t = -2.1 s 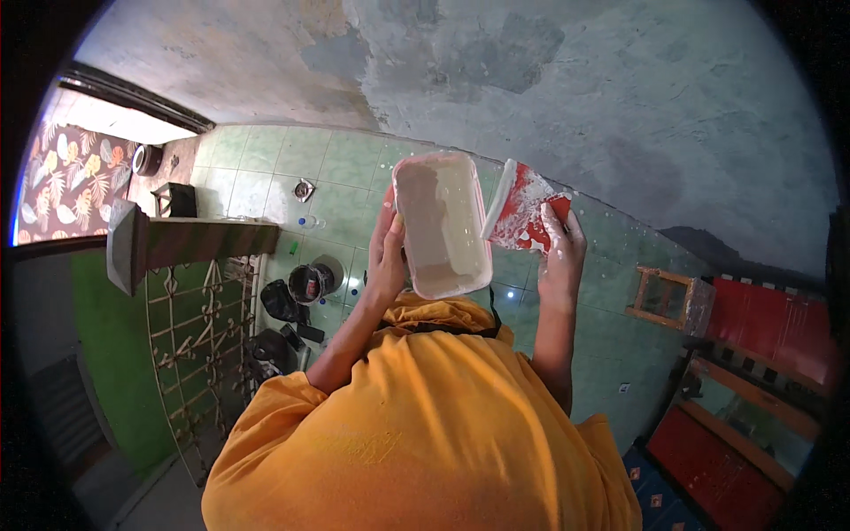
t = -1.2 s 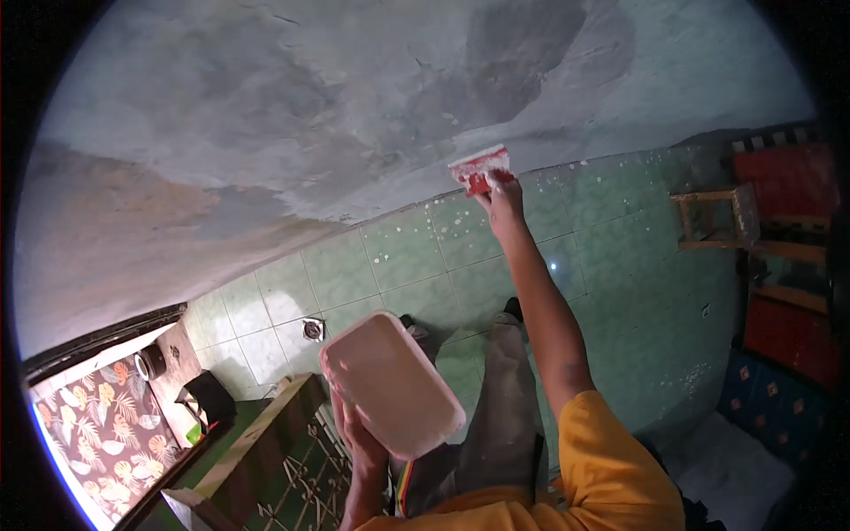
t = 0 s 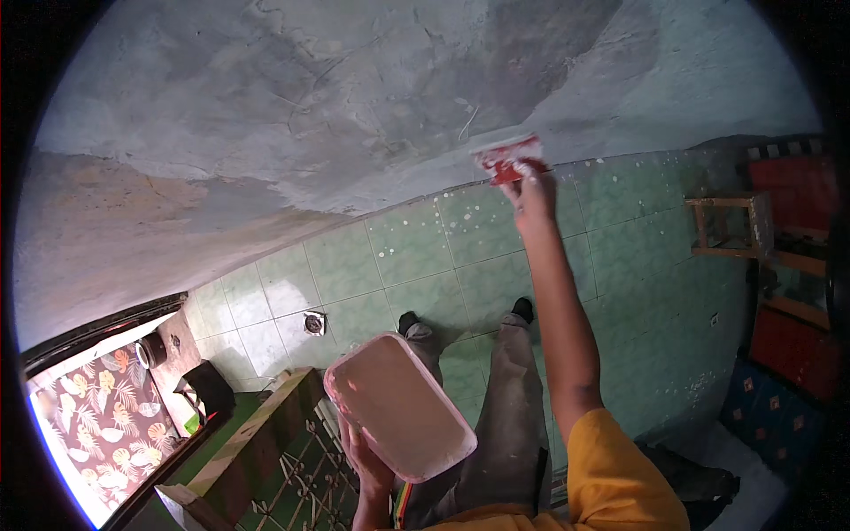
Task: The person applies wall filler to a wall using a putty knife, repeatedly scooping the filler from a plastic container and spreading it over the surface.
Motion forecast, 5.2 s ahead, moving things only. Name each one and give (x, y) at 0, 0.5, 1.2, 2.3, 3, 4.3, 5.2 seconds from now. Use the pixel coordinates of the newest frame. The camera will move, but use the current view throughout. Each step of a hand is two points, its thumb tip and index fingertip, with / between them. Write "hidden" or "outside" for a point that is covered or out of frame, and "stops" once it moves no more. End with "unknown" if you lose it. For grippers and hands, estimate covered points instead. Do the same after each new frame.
pink plastic filler container: (400, 408) (392, 411) (380, 416) (401, 401) (390, 405) (353, 409) (325, 412)
red putty knife: (510, 158) (509, 110) (459, 139) (511, 163) (500, 159) (452, 153) (424, 168)
left hand: (369, 423)/(354, 392) (333, 422)/(339, 397) (325, 430)/(329, 405) (367, 414)/(354, 390) (355, 418)/(346, 393) (300, 424)/(308, 401) (287, 422)/(288, 401)
right hand: (516, 159)/(515, 154) (523, 112)/(521, 102) (465, 137)/(465, 129) (515, 162)/(514, 157) (506, 162)/(506, 156) (454, 155)/(458, 146) (428, 164)/(431, 158)

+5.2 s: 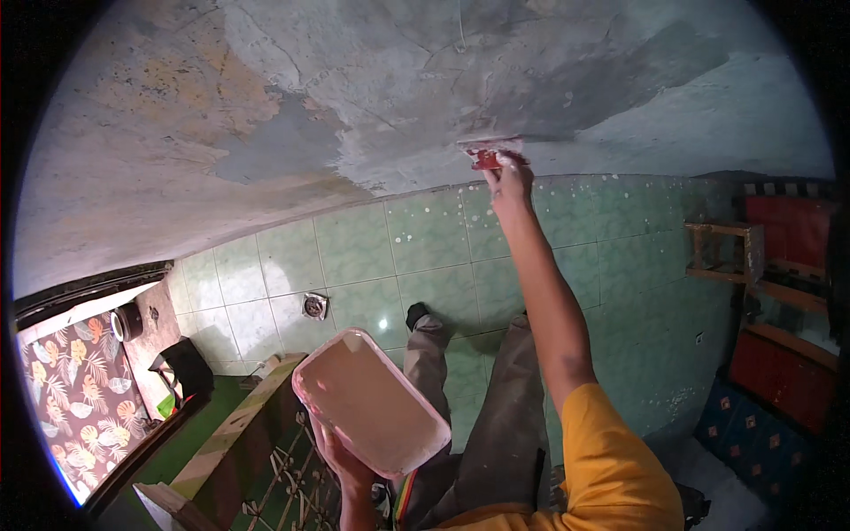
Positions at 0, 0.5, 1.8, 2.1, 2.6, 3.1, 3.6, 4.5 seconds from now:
pink plastic filler container: (371, 404) (406, 408) (707, 450) (716, 465) (712, 479) (695, 446) (668, 424) (585, 362)
red putty knife: (493, 154) (597, 154) (717, 350) (783, 380) (776, 408) (718, 435) (696, 448) (652, 117)
left hand: (325, 417)/(321, 390) (355, 422)/(346, 384) (691, 491)/(678, 430) (723, 486)/(715, 430) (756, 474)/(738, 409) (743, 429)/(716, 370) (691, 426)/(657, 373) (545, 349)/(518, 272)
right hand: (499, 151)/(501, 146) (630, 180)/(615, 157) (723, 361)/(720, 337) (798, 376)/(805, 350) (796, 394)/(806, 359) (734, 421)/(736, 387) (719, 425)/(699, 416) (661, 113)/(651, 110)

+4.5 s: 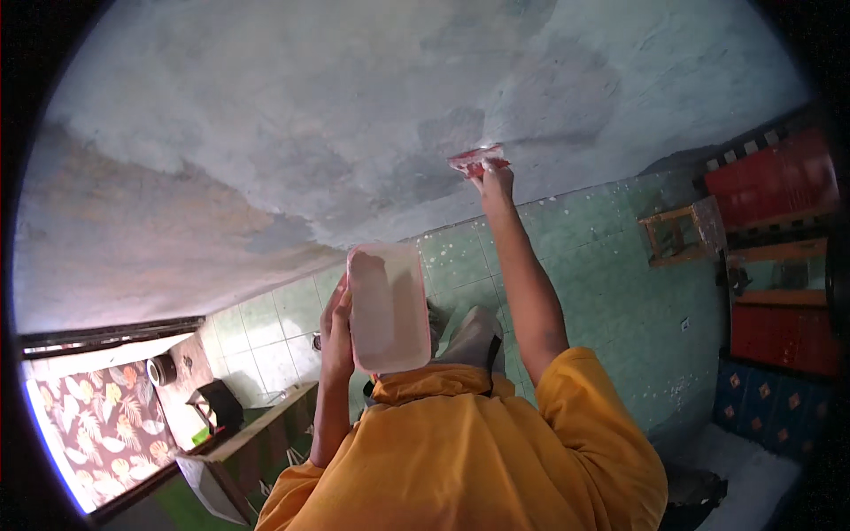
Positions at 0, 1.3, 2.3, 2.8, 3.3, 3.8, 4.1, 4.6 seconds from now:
pink plastic filler container: (389, 307) (378, 293) (364, 302) (367, 295) (370, 289) (364, 291) (366, 291) (355, 299)
red putty knife: (479, 161) (488, 173) (508, 141) (501, 149) (519, 131) (549, 89) (500, 120) (492, 171)
left hand: (345, 291)/(353, 273) (334, 269)/(348, 257) (317, 281)/(333, 268) (319, 275)/(332, 262) (320, 275)/(339, 255) (315, 275)/(335, 256) (315, 276)/(334, 258) (306, 281)/(324, 264)
right hand: (482, 156)/(481, 154) (490, 165)/(491, 164) (511, 135)/(508, 136) (505, 147)/(506, 145) (524, 129)/(522, 127) (560, 92)/(556, 89) (498, 112)/(498, 111) (492, 167)/(495, 165)

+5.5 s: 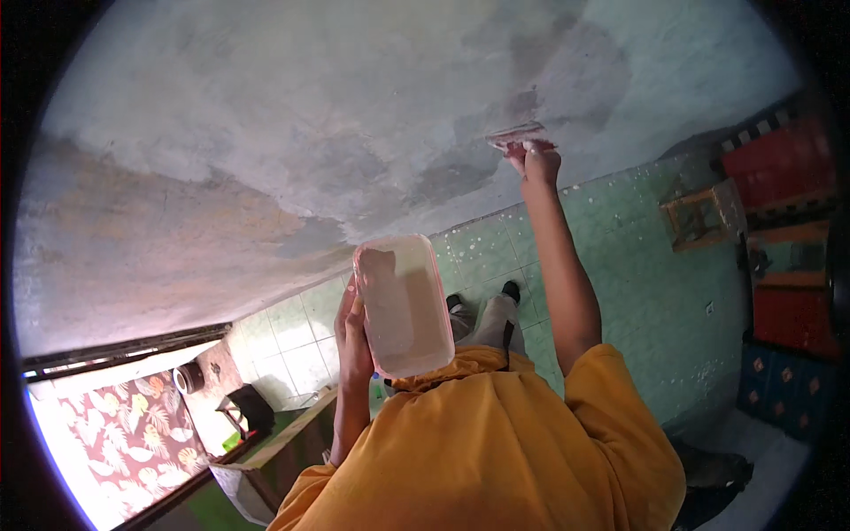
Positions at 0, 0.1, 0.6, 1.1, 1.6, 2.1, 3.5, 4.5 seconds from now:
pink plastic filler container: (404, 305) (406, 305) (447, 288) (546, 310) (594, 331) (596, 320) (468, 352) (466, 347)
red putty knife: (522, 139) (525, 101) (514, 229) (623, 272) (606, 315) (636, 297) (520, 206) (516, 166)
left hand: (354, 296)/(362, 270) (358, 302)/(358, 276) (401, 285)/(395, 261) (514, 312)/(490, 284) (581, 336)/(548, 308) (574, 329)/(545, 300) (433, 350)/(433, 337) (429, 349)/(429, 340)
right hand: (524, 133)/(524, 130) (519, 101)/(519, 97) (532, 226)/(529, 214) (643, 264)/(635, 257) (608, 317)/(610, 299) (646, 294)/(647, 285) (524, 205)/(524, 201) (517, 163)/(517, 160)

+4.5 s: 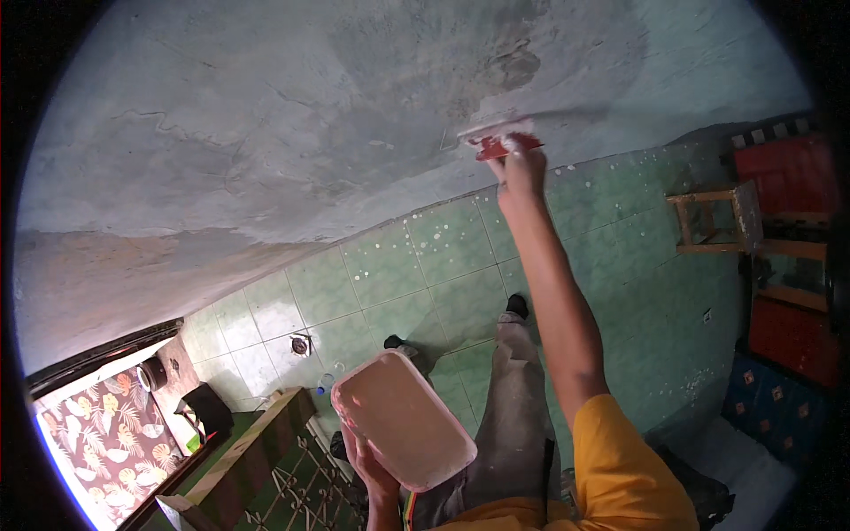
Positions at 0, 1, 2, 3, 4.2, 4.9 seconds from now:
pink plastic filler container: (404, 419) (400, 421) (383, 428) (376, 433) (389, 483) (533, 494)
red putty knife: (501, 138) (530, 137) (531, 81) (477, 158) (451, 512) (611, 525)
left hand: (347, 426)/(352, 402) (346, 428)/(354, 402) (333, 439)/(336, 413) (322, 445)/(327, 421) (344, 511)/(330, 441) outside/(481, 477)
right hand: (503, 133)/(503, 128) (532, 128)/(531, 121) (555, 91)/(552, 75) (477, 152)/(480, 145) (476, 515)/(477, 479) (626, 523)/(638, 504)

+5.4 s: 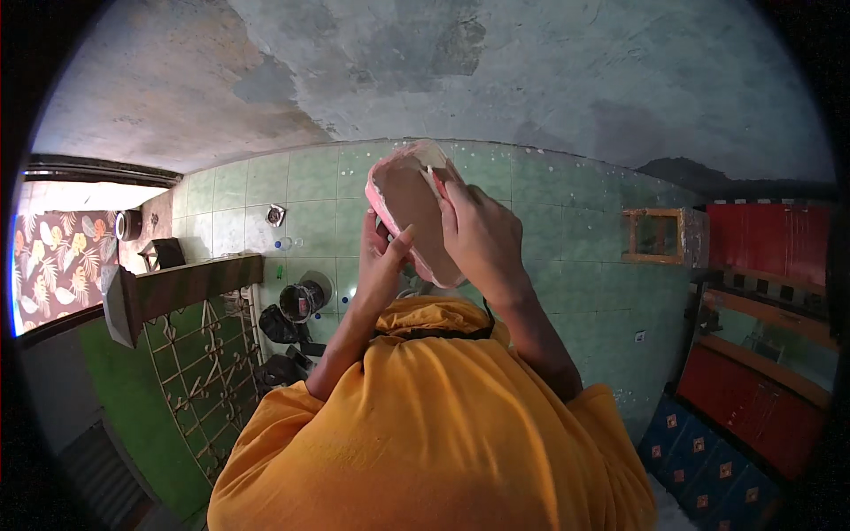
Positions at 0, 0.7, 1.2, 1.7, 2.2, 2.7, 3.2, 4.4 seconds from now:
pink plastic filler container: (416, 214) (429, 229) (425, 231) (436, 236) (434, 239) (420, 237) (407, 233) (408, 232)
red putty knife: (440, 183) (504, 198) (456, 211) (470, 217) (528, 192) (478, 234) (520, 177) (446, 262)
left hand: (407, 227)/(391, 198) (399, 237)/(391, 208) (411, 244)/(394, 211) (420, 245)/(406, 213) (398, 239)/(398, 210) (375, 223)/(393, 196) (361, 222)/(368, 184) (402, 196)/(397, 186)
right hand: (449, 197)/(449, 178) (524, 194)/(518, 193) (464, 218)/(468, 194) (480, 217)/(491, 195) (549, 205)/(555, 194) (492, 255)/(507, 247) (542, 194)/(551, 181) (441, 247)/(435, 235)

